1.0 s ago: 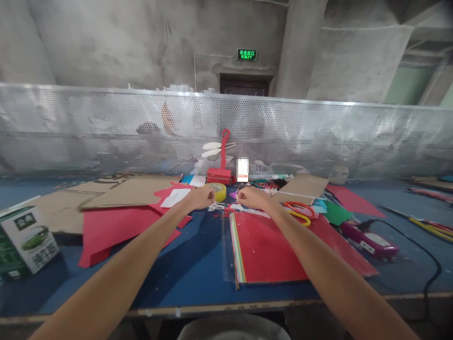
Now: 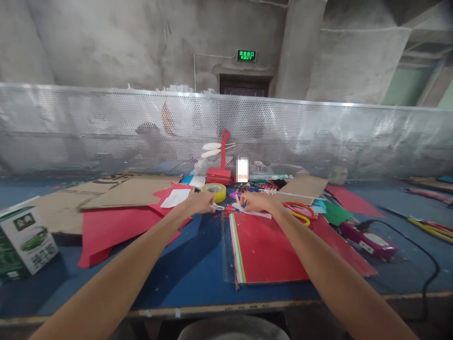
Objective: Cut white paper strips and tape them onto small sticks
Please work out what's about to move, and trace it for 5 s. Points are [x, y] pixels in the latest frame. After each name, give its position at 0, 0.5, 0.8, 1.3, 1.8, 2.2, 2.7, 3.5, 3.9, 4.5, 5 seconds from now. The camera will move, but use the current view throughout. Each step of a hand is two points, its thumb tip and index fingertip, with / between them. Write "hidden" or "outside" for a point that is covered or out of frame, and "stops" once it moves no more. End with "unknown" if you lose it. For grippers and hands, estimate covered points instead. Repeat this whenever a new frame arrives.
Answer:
white paper strip: [248, 211] [248, 212] [248, 211] [238, 202] [234, 196] [232, 194] [226, 187] [227, 199] stops
left hand: [214, 211]/[211, 205] [217, 204]/[211, 203] [217, 202]/[211, 201] [217, 210]/[213, 208] [231, 202]/[227, 199] [233, 192]/[231, 192] [224, 185]/[222, 185] [231, 204]/[231, 196] [226, 202]/[224, 205] [223, 205]/[221, 203] [225, 201]/[224, 204]
right hand: [248, 210]/[241, 206] [243, 212]/[246, 212] [244, 212]/[246, 210] [240, 204]/[240, 201] [230, 195]/[235, 190] [226, 198]/[231, 190] [229, 190]/[231, 191] [230, 204]/[226, 201] [229, 203]/[230, 199] [233, 202]/[228, 202] [230, 205]/[226, 202]

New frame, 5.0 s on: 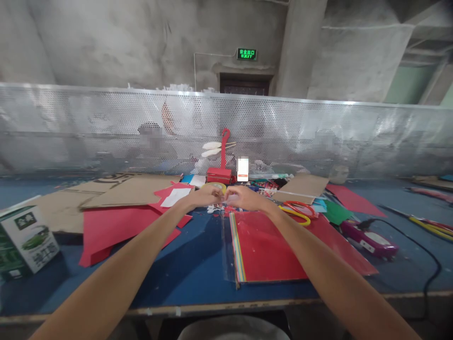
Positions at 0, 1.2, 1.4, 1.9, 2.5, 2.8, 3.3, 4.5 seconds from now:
white paper strip: [224, 196] [230, 193] [231, 192] [234, 185] [222, 194] [222, 195] [225, 196] [228, 194]
left hand: [225, 201]/[224, 203] [228, 201]/[228, 199] [229, 200]/[228, 196] [231, 196]/[233, 195] [228, 188]/[226, 187] [228, 187]/[228, 186] [223, 191]/[225, 185] [226, 188]/[227, 185]
right hand: [229, 204]/[226, 201] [231, 187]/[230, 189] [232, 186]/[230, 188] [232, 191]/[231, 186] [226, 199]/[223, 186] [227, 197]/[225, 185] [229, 196]/[226, 186] [228, 195]/[228, 194]

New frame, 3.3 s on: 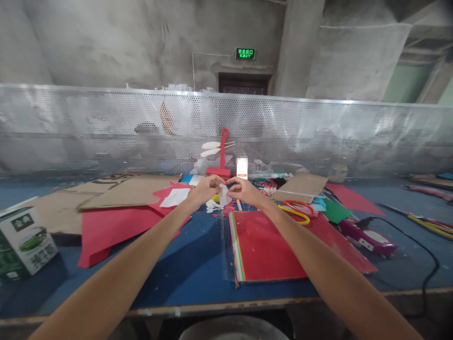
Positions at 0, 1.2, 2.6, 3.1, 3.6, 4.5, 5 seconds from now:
left hand: [222, 191]/[225, 185] [225, 187]/[227, 185] [224, 191]/[225, 185] [223, 192]/[226, 185] [226, 193]/[228, 188] [225, 195]/[226, 194] [224, 199]/[224, 200]
right hand: [228, 196]/[226, 186] [227, 195]/[227, 194] [226, 199]/[228, 199] [227, 200]/[228, 198] [226, 199]/[230, 200] [228, 197]/[229, 200] [226, 205]/[223, 196]

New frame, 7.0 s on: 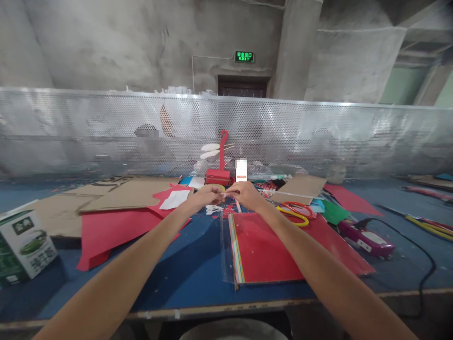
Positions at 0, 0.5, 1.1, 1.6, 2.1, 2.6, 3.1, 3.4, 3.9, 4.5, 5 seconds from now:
right hand: [226, 194]/[223, 195] [228, 190]/[228, 194] [226, 190]/[233, 199] [227, 195]/[226, 193] [227, 189]/[232, 201] [229, 194]/[227, 190] [232, 187]/[229, 189] [230, 186]/[229, 187] [228, 189]/[231, 196] [229, 187]/[231, 191] [229, 184]/[238, 198]

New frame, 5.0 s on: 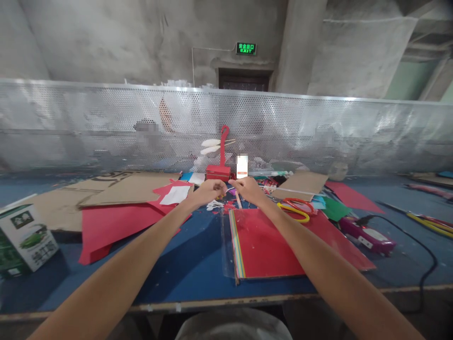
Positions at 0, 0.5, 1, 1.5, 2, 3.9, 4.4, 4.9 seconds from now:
white paper strip: [229, 189] [227, 189] [227, 190] [214, 196] [222, 197] hidden [214, 201] hidden
left hand: [225, 193]/[226, 193] [224, 192]/[224, 194] [225, 192]/[224, 195] [213, 198]/[212, 198] [217, 195]/[218, 196] unknown
right hand: [230, 180]/[239, 194] [229, 187]/[233, 194] [227, 185]/[238, 200] [236, 185]/[242, 195] [230, 193]/[229, 191] [227, 189]/[235, 200] stops

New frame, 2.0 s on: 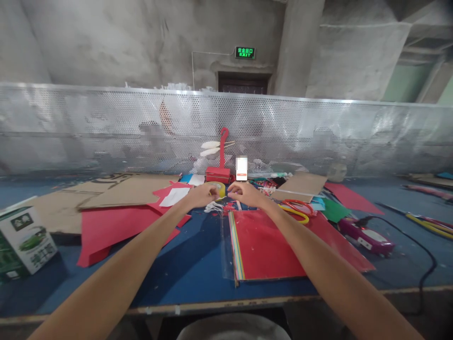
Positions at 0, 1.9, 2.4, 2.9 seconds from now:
white paper strip: [222, 198] hidden [214, 203] hidden
right hand: [229, 195]/[228, 193] [227, 191]/[235, 202] stops

